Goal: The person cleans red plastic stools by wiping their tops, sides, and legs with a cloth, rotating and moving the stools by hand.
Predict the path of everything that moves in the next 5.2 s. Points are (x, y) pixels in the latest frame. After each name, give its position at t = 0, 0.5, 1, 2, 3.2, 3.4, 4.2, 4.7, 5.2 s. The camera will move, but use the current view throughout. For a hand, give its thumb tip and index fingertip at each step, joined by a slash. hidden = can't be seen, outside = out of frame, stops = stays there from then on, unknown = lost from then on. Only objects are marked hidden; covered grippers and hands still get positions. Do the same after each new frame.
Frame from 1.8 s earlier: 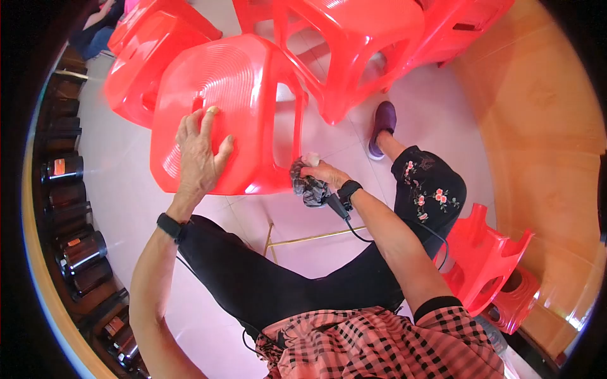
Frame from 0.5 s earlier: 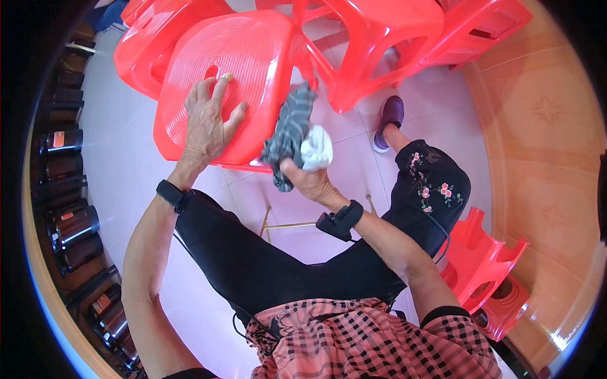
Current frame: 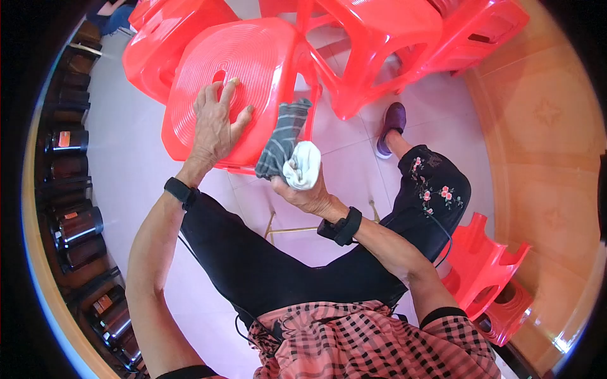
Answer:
gray striped and white cloth: (289, 147) (304, 171) (307, 169) (298, 117) (287, 116) (294, 125) (287, 112) (276, 108) (295, 130)
red plastic stool: (239, 95) (243, 90) (229, 105) (233, 148) (225, 135) (228, 134) (229, 129) stops
left hand: (250, 107)/(236, 78) (250, 103)/(235, 75) (237, 109)/(215, 88) (234, 171)/(223, 133) (220, 180)/(194, 147) (221, 181)/(195, 147) (219, 168)/(195, 134) (217, 161)/(189, 132) (218, 159)/(193, 127)
right hand: (272, 179)/(284, 165) (293, 175)/(296, 167) (308, 155)/(312, 150) (271, 140)/(280, 135) (285, 106)/(287, 112) (290, 113)/(294, 116) (277, 116)/(284, 113) (270, 101)/(274, 98) (294, 120)/(301, 119)

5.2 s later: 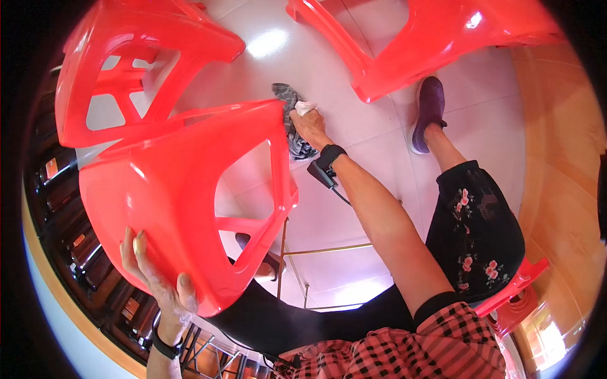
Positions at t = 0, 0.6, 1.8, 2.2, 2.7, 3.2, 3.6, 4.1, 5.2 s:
gray striped and white cloth: (295, 121) (287, 190) (292, 189) (300, 225) (285, 112) (301, 223) (305, 225) (375, 138) (329, 149)
red plastic stool: (185, 199) (178, 252) (142, 306) (133, 344) (140, 333) (135, 360) (141, 374) (235, 323) outside
left hand: (185, 275)/(136, 231) (180, 251)/(138, 217) (177, 249)/(134, 222) (175, 249)/(132, 225) (175, 250)/(132, 225) (170, 256)/(128, 234) (165, 249)/(121, 233) (161, 232)/(129, 207) (181, 255)/(163, 236)
right hand: (291, 109)/(301, 103) (278, 198)/(288, 189) (278, 193)/(285, 183) (283, 210)/(286, 203) (273, 115)/(280, 112) (288, 220)/(288, 213) (286, 221)/(283, 210) (400, 99)/(369, 89) (341, 78)/(332, 79)

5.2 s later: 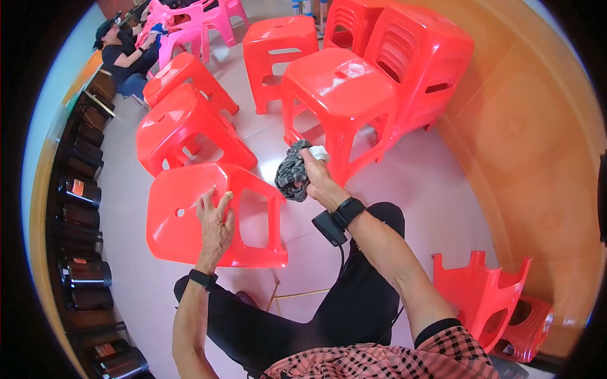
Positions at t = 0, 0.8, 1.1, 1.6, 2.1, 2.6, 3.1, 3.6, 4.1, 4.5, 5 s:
gray striped and white cloth: (297, 171) (296, 173) (296, 176) (298, 177) (292, 175) (306, 164) (326, 149) (373, 172) (405, 178) stops
red plastic stool: (213, 216) (173, 237) (162, 245) (150, 262) (149, 273) stops
red plastic stool: (337, 109) (337, 109) (337, 109) (337, 109) (337, 109) (337, 109) (337, 109) (337, 109) (337, 109) (336, 105) (296, 113)
left hand: (227, 211)/(228, 192) (160, 238)/(158, 223) (148, 246)/(148, 230) (142, 276)/(140, 261) (184, 238)/(181, 225) (301, 161)/(302, 147) (320, 152)/(322, 135) (335, 144)/(338, 126) (371, 135)/(381, 105) (362, 109)/(371, 87) (281, 127)/(285, 97)
right hand: (298, 146)/(297, 148) (297, 151)/(294, 153) (295, 155)/(293, 157) (298, 154)/(296, 155) (291, 154)/(293, 157) (312, 138)/(310, 141) (336, 124)/(337, 127) (386, 151)/(383, 151) (419, 160)/(415, 158) (425, 160)/(417, 161) (425, 159)/(415, 158)

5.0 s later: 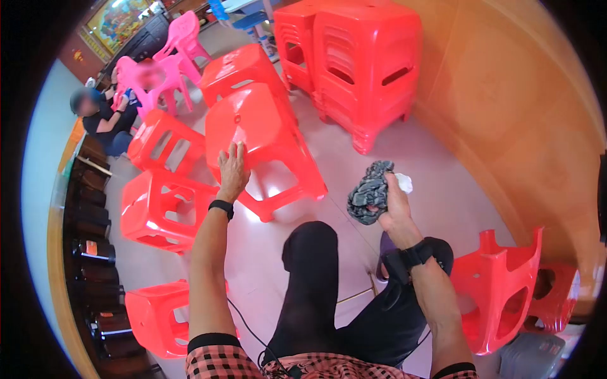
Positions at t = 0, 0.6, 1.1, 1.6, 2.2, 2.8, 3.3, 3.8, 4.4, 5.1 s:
gray striped and white cloth: (373, 192) (373, 193) (374, 193) (374, 192) (377, 193) (382, 192) (387, 199) (394, 205) (442, 214) (448, 190)
red plastic stool: (261, 147) (235, 166) (232, 166) (219, 171) stops
red plastic stool: (493, 292) (493, 292) (493, 292) (493, 292) (493, 292) (493, 292) (493, 292) (493, 292) (493, 292) (511, 297)
left hand: (246, 168)/(240, 139) (211, 177)/(205, 158) (254, 167)/(253, 145) (243, 173)/(233, 149) (331, 180)/(347, 182) unknown
right hand: (386, 168)/(376, 170) (390, 169)/(378, 170) (390, 169)/(381, 170) (389, 169)/(380, 171) (394, 170)/(385, 170) (402, 169)/(391, 168) (401, 175)/(393, 176) (406, 188)/(395, 194) (434, 199)/(431, 196) (435, 204)/(429, 204)

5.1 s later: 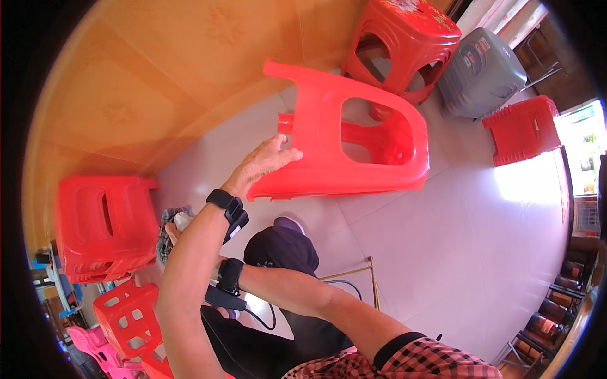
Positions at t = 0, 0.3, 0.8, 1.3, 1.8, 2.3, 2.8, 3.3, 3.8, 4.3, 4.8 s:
gray striped and white cloth: (174, 230) (178, 224) (189, 272) (186, 283) (198, 197) (197, 210) (207, 291) (208, 306) (190, 322) (171, 250) (156, 320)
red plastic stool: (341, 137) (338, 144) (227, 177) (198, 212) (194, 237) (191, 233) (143, 243) (171, 238) (191, 262) (193, 262) (194, 251)
left hand: (297, 150)/(284, 140) (284, 151)/(274, 158) (166, 195)/(161, 196) (156, 254)/(153, 249) (215, 200)/(220, 199) (237, 195)/(234, 188) (99, 243)/(111, 234) (146, 293)/(153, 281) (172, 318)/(175, 302) (159, 301)/(162, 290) (173, 300)/(171, 293)
right hand: (183, 252)/(186, 253) (184, 253)/(185, 255) (176, 273)/(177, 260) (175, 268)/(173, 268) (212, 163)/(185, 168) (203, 186)/(192, 172) (208, 286)/(191, 280) (206, 307)/(199, 304) (183, 312)/(178, 307) (178, 265)/(174, 242) (173, 326)/(159, 309)

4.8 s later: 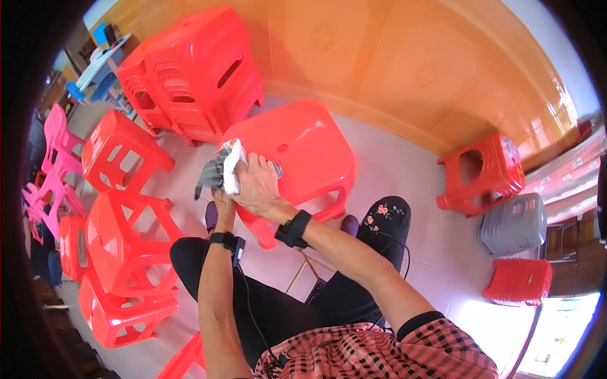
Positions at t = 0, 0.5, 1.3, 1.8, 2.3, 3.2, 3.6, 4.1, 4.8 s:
gray striped and white cloth: (223, 169) (321, 122) (257, 173) (323, 154) (331, 159) (344, 178) (339, 202) (324, 207) (327, 144)
red plastic stool: (287, 166) (286, 167) (287, 167) (280, 165) (288, 162) (295, 153) (308, 151) (305, 149) (305, 147)
left hand: (225, 178)/(228, 172) (220, 167)/(230, 167) (223, 167)/(229, 165) (217, 162)/(220, 162) (261, 147)/(254, 128) (304, 166)/(299, 137) (306, 168)/(301, 138) (303, 163)/(295, 135) (297, 154)/(291, 125)
right hand: (233, 190)/(242, 165) (325, 121)/(338, 105) (277, 189)/(275, 167) (326, 175)/(330, 161) (343, 167)/(356, 152) (343, 176)/(347, 178) (338, 197)/(336, 203) (323, 207)/(323, 204) (329, 148)/(329, 144)

